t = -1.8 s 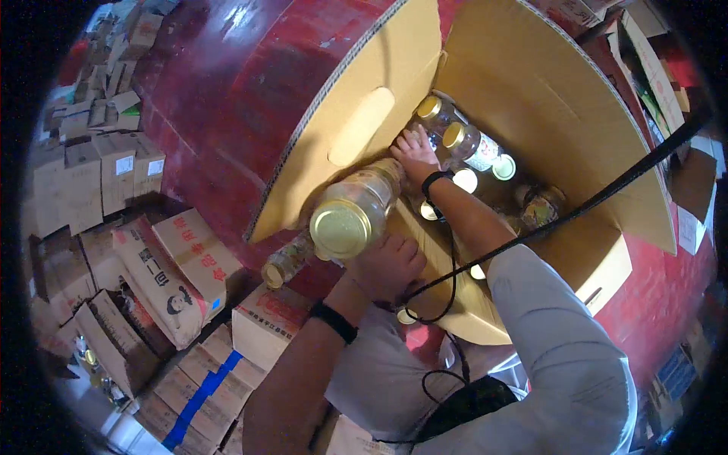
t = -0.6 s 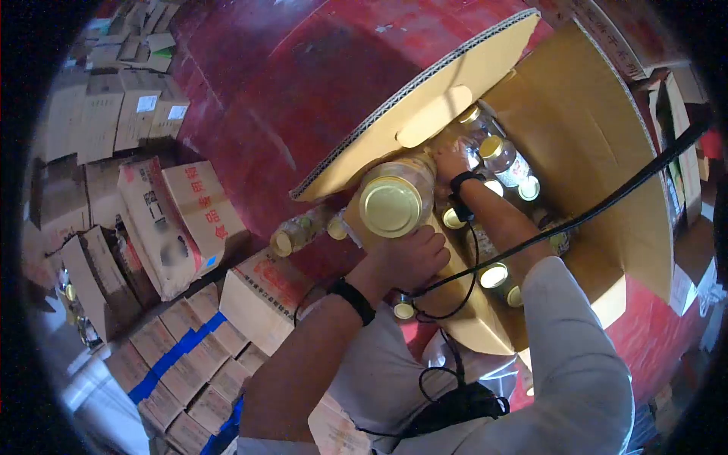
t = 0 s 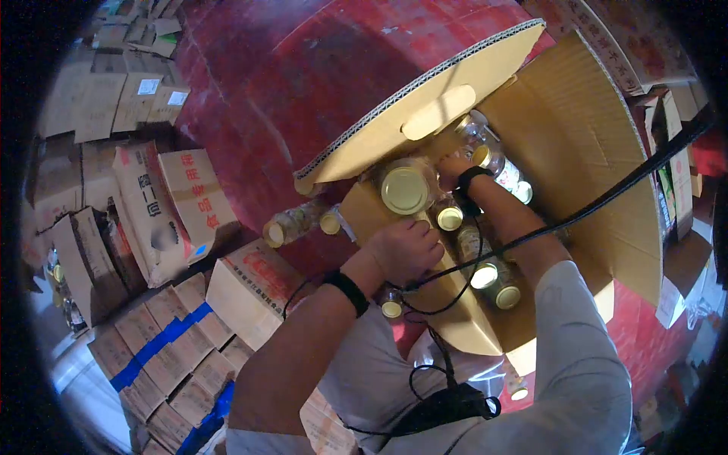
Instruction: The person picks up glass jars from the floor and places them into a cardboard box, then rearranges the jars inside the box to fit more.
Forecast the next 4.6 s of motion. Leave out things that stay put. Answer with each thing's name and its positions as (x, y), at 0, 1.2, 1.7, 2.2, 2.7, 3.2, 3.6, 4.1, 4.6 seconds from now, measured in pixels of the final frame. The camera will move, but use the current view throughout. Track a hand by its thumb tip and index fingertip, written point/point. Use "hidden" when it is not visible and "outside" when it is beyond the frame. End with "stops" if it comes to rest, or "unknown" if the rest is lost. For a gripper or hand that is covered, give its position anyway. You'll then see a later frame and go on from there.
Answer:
small gold-lidded jar with dark label: (448, 214) (448, 214) (448, 214) (447, 224) (450, 234) (448, 230) (441, 212) stops
right hand: (442, 185)/(442, 174) (451, 178)/(446, 162) (453, 193)/(456, 162) (449, 246)/(449, 201) (441, 209)/(442, 207) (439, 199)/(430, 200) (436, 200)/(428, 188) (449, 200)/(435, 198) (439, 216)/(445, 201)

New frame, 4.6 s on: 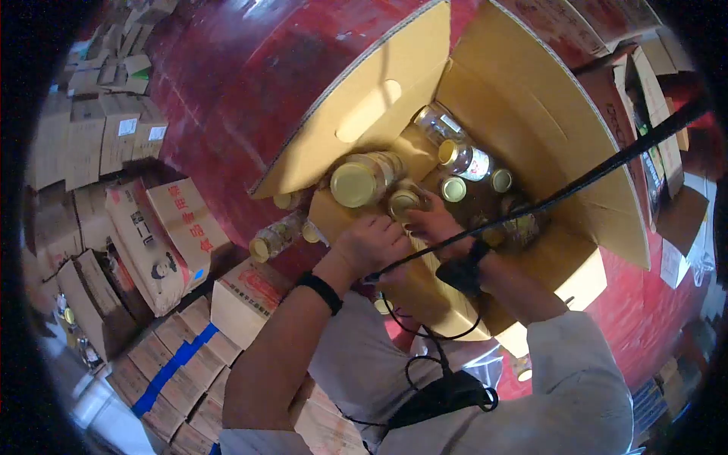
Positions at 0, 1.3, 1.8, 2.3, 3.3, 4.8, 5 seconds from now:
small gold-lidded jar with dark label: (406, 202) (414, 200) (422, 198) (420, 218) (413, 204) (415, 195) (411, 204)
left hand: (394, 250)/(399, 241) (401, 261)/(389, 244) (399, 261)/(392, 243) (397, 258)/(396, 245) (401, 254)/(392, 237) (407, 258)/(395, 241) (407, 259)/(394, 243)
right hand: (405, 210)/(413, 194) (395, 214)/(420, 183) (401, 202)/(429, 176) (411, 230)/(403, 198) (410, 174)/(399, 191) (418, 168)/(429, 162) (411, 173)/(426, 166)

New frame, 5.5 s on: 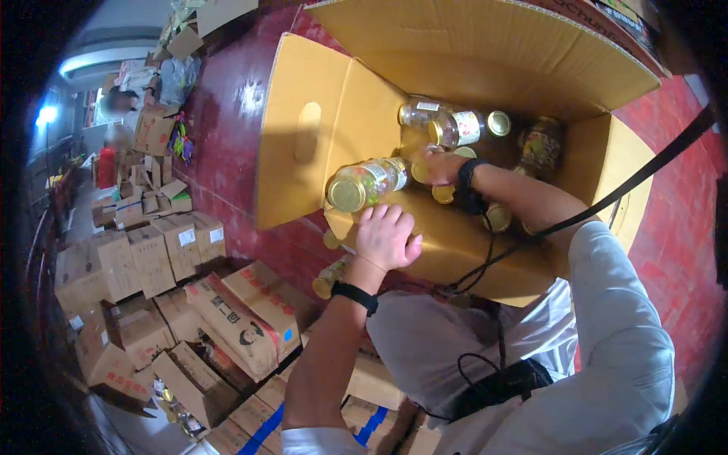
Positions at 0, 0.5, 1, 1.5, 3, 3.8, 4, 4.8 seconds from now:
gold-lidded jar with white label: (457, 129) (457, 129) (457, 129) (465, 121) (413, 114) stops
gold-lidded clear glass jar: (427, 168) (422, 152) (401, 140) (385, 144) stops
left hand: (418, 236)/(404, 226) (419, 235)/(403, 226) (420, 235)/(404, 229) (420, 234)/(404, 226) (411, 245)/(401, 234) (412, 257)/(399, 247) stops
right hand: (425, 187)/(417, 162) (412, 155)/(422, 139) (404, 155)/(402, 133) (436, 141)/(422, 122) (419, 123)/(423, 102) (418, 139)/(417, 108) (417, 141)/(410, 104) (430, 128)/(433, 117)

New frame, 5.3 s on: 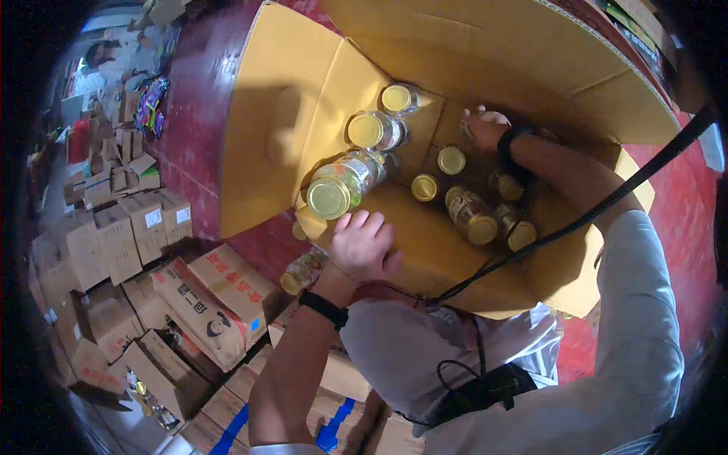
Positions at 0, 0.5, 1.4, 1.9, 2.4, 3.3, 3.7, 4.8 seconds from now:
glass jar with pale gold lid: (489, 125) (388, 96) (391, 88) stops
small jar with pale gold lid: (450, 160) (450, 160) (450, 160) (452, 159) (453, 157) (437, 114) (442, 116) (476, 124)
left hand: (395, 250)/(383, 239) (393, 249)/(383, 239) (402, 244)/(390, 231) stops
right hand: (475, 137)/(475, 113) (398, 109)/(381, 77) (379, 200)/(368, 193) (398, 185)/(389, 175) (459, 168)/(442, 147) (442, 122)/(441, 101) (449, 131)/(451, 100) (478, 126)/(476, 99)

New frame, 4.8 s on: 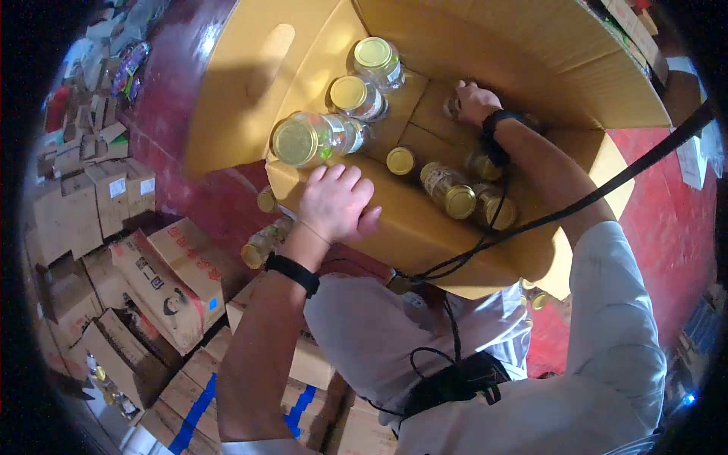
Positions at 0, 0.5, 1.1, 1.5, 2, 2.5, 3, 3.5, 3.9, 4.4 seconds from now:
small jar with pale gold lid: (457, 107) (456, 106) (456, 106) (452, 109) (447, 113) (450, 112) (461, 124) (443, 122) stops
gold-lidded jar with colorful label: hidden (506, 133) (484, 99) (488, 93) (506, 107) (504, 115) (502, 122) (500, 129) (497, 121) (500, 114)
right hand: (459, 110)/(460, 83) (510, 138)/(495, 121) (477, 132)/(473, 110) (454, 107)/(460, 96) (451, 113)/(454, 101) (457, 111)/(452, 99) (462, 126)/(463, 111) (490, 144)/(479, 101) (490, 136)/(476, 76) (499, 129)/(497, 113)

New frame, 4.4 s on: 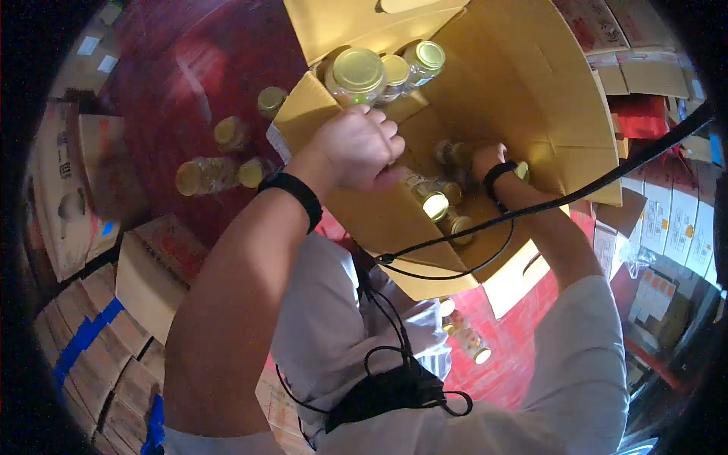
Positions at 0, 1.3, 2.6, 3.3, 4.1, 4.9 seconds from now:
small jar with pale gold lid: (450, 154) (450, 154) (450, 154) (450, 154) (440, 115) (400, 112)
gold-lidded jar with colorful label: (475, 159) (454, 160) hidden hidden hidden (440, 128)
right hand: (476, 169)/(478, 157) (474, 174)/(467, 148) (462, 161)/(471, 160) (463, 171)/(471, 166) (415, 144)/(417, 135) (390, 126)/(397, 123)

